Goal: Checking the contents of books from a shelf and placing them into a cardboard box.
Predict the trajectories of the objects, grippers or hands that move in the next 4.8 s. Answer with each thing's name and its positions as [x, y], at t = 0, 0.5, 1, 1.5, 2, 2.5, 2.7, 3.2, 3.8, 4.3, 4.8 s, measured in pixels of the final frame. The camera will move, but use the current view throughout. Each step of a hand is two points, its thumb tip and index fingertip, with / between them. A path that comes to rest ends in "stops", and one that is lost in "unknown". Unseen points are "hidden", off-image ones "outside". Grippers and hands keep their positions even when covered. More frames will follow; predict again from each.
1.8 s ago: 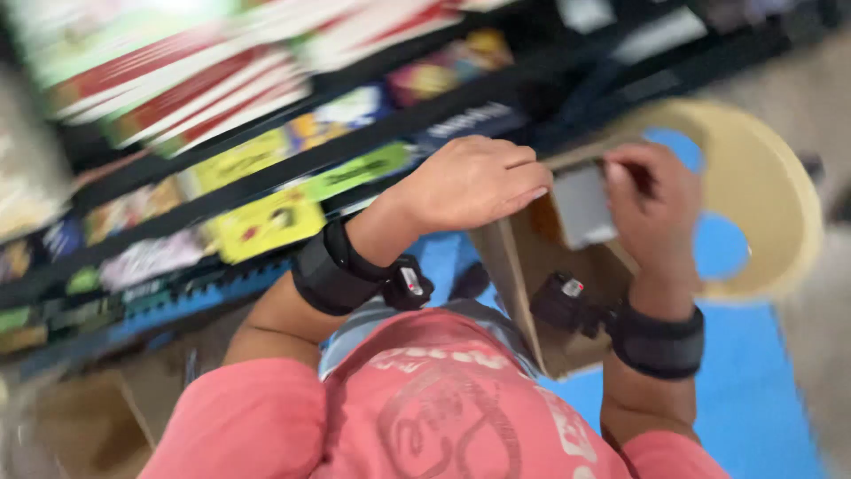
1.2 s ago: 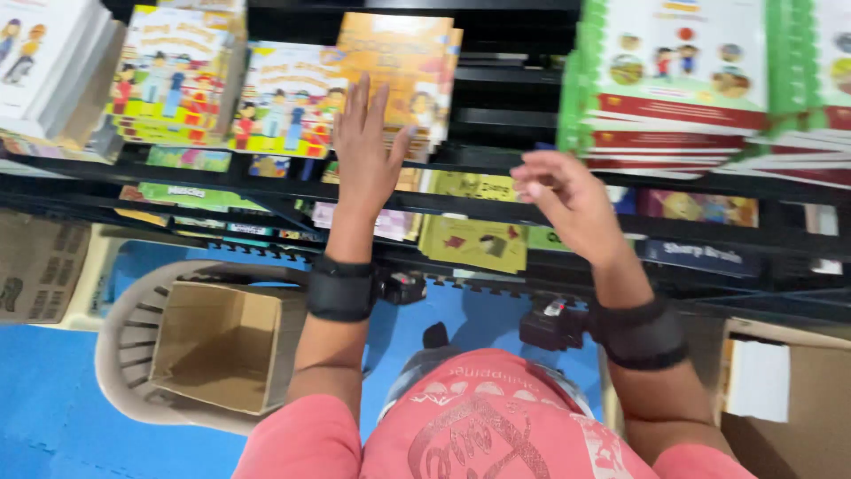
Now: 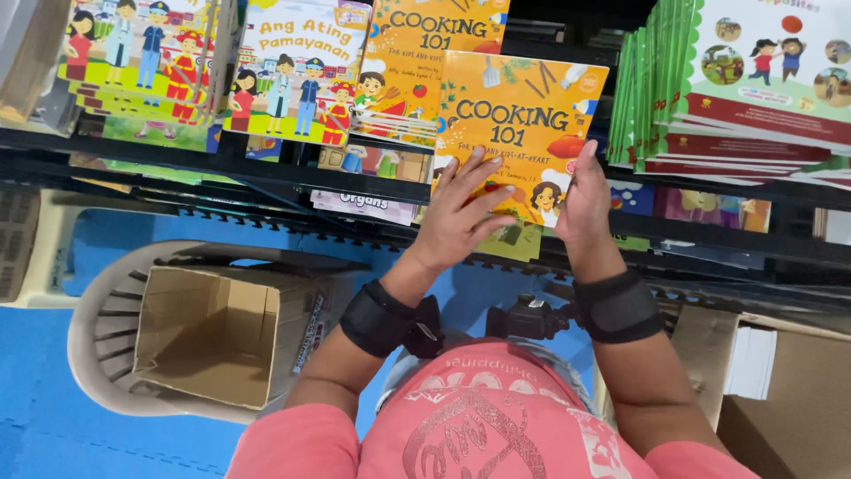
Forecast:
orange Cooking 101 book: [513, 137] [516, 142] [521, 135] [526, 138] [538, 153] [525, 151] [528, 150] [535, 153] [543, 168] [538, 164] [524, 170]
left hand: [508, 224]/[507, 190] [507, 229]/[504, 197] [367, 196]/[370, 181] [364, 186]/[370, 174] [466, 233]/[470, 187] [527, 234]/[513, 155] [521, 229]/[514, 158] [451, 190]/[474, 151] [394, 179]/[421, 154] [404, 181]/[424, 154] [430, 184]/[451, 159]
right hand: [596, 142]/[548, 126] [599, 143]/[545, 128] [600, 149]/[554, 119] [601, 149]/[559, 119] [599, 186]/[568, 138] [527, 213]/[542, 152] [526, 216]/[544, 150] [625, 177]/[611, 142] [698, 186]/[675, 144] [677, 187]/[666, 149] [583, 192]/[573, 160]

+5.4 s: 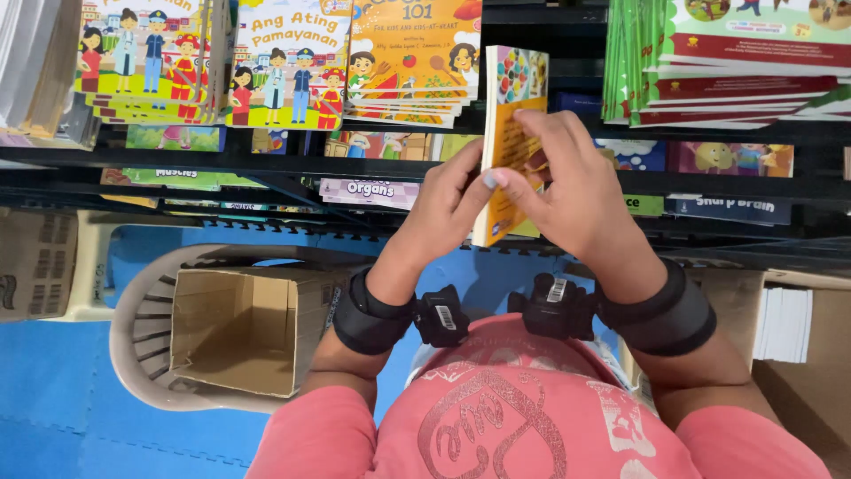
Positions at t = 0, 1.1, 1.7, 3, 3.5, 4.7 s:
orange Cooking 101 book: [511, 140] [518, 124] [527, 131] [518, 144] [589, 162] [778, 249]
left hand: [496, 174]/[499, 138] [464, 156]/[484, 135] [390, 156]/[414, 134] [434, 163]/[456, 139] [498, 180]/[521, 162] [803, 222]/[847, 199]
right hand: [495, 177]/[523, 117] [568, 177]/[555, 116] [725, 177]/[724, 124] [565, 160]/[605, 100] [639, 185]/[708, 119] [781, 253]/[794, 245]

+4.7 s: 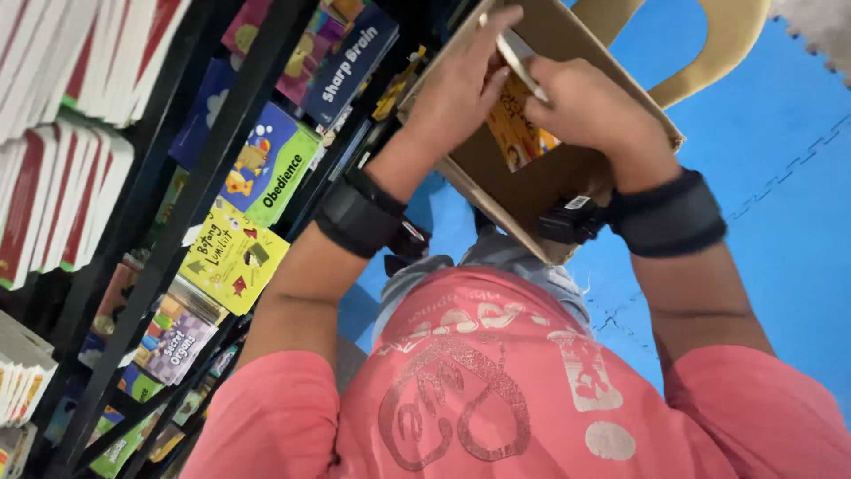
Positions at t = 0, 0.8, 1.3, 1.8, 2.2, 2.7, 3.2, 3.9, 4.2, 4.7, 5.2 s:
orange Cooking 101 book: [74, 269] [74, 269] [74, 269] [74, 269] [74, 269] outside [140, 243] [80, 241] [85, 246] [98, 234] [97, 234]
left hand: [506, 72]/[509, 24] [521, 134]/[513, 112] [522, 156]/[505, 104] [525, 119]/[542, 105] [241, 244]/[235, 221] [90, 310]/outside [187, 327]/[142, 316] [150, 374]/[97, 382] [124, 405]/[108, 394] [74, 446]/[58, 430] [77, 431]/[62, 420]
right hand: [530, 98]/[533, 80] [527, 135]/[523, 128] [526, 137]/[526, 134] [505, 126]/[496, 108] [350, 98]/[351, 92] [115, 259]/[99, 257] [146, 185]/[145, 203] [99, 220]/[52, 207] [104, 210]/[57, 210] [114, 206]/[70, 205] [92, 224]/[51, 208]

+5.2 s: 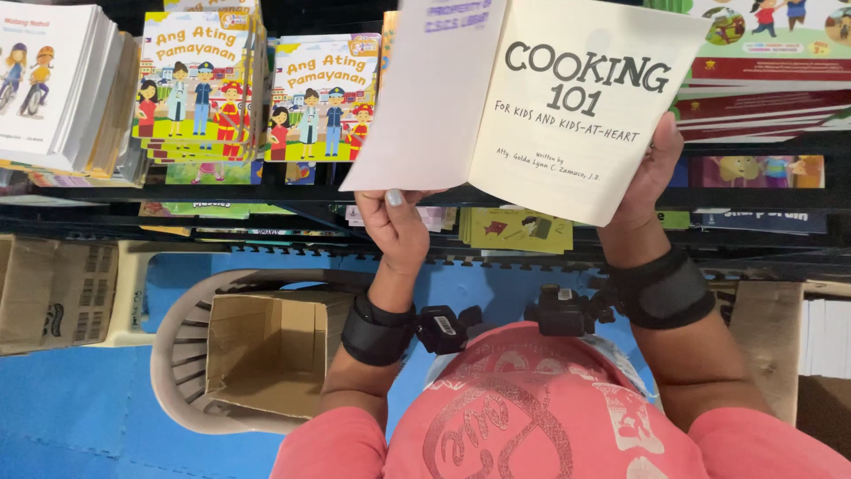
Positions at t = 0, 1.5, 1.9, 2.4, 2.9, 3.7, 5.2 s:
orange Cooking 101 book: [569, 109] [508, 142] [515, 140] [511, 155] [512, 158] [499, 133] [525, 153]
left hand: [391, 191]/[392, 175] [494, 206]/[494, 139] [398, 178]/[421, 151] [394, 185]/[415, 161] [392, 189]/[419, 161] [512, 203]/[497, 133] [400, 189]/[421, 148]
right hand: [673, 118]/[610, 78] [533, 187]/[530, 117] [696, 128]/[647, 94] [701, 146]/[657, 109] [693, 151]/[647, 110] [504, 204]/[524, 111] [717, 139]/[673, 149]

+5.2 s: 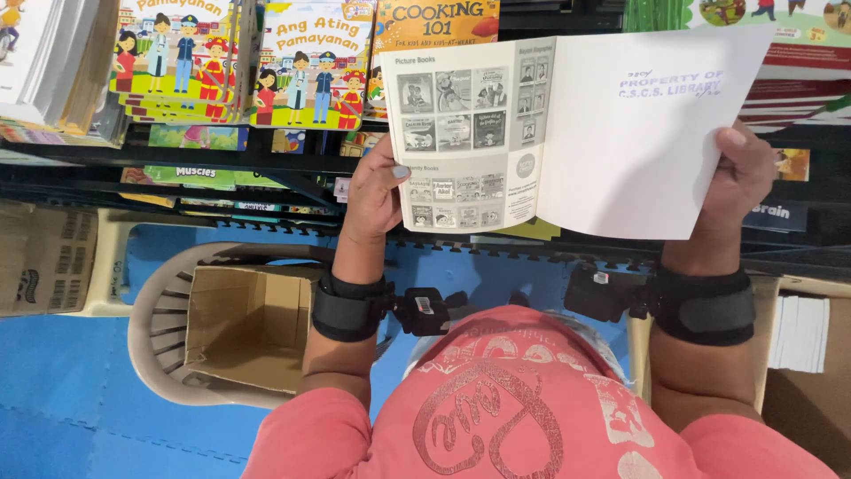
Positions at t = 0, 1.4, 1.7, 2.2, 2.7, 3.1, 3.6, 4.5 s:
orange Cooking 101 book: [539, 138] [509, 136] [523, 134] [627, 113] outside [842, 314] hidden hidden
left hand: [400, 173]/[424, 130] [421, 149]/[458, 120] [449, 155]/[464, 115] [540, 173]/[564, 141] [840, 233]/outside outside [698, 289]/[701, 297] [655, 297]/[651, 296]
right hand: [732, 133]/[685, 141] [541, 139]/[599, 46] [551, 139]/[607, 63] [657, 157]/[714, 85] outside outside [701, 313]/[713, 301] [682, 323]/[676, 319]

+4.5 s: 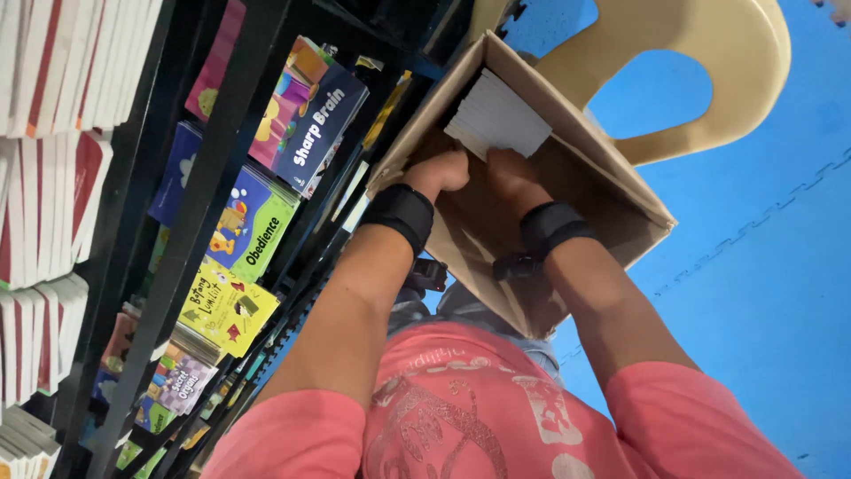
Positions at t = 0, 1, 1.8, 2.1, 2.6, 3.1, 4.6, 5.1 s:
left hand: [458, 172]/[459, 167] [324, 246]/[327, 225] [12, 446]/outside [48, 469]/outside [81, 433]/outside [56, 462]/outside outside [38, 454]/outside
right hand: [495, 164]/[491, 162] [383, 186]/[381, 175] [0, 410]/outside [62, 349]/[47, 338] outside/[2, 364] [31, 412]/[24, 362] outside [18, 416]/[23, 371]

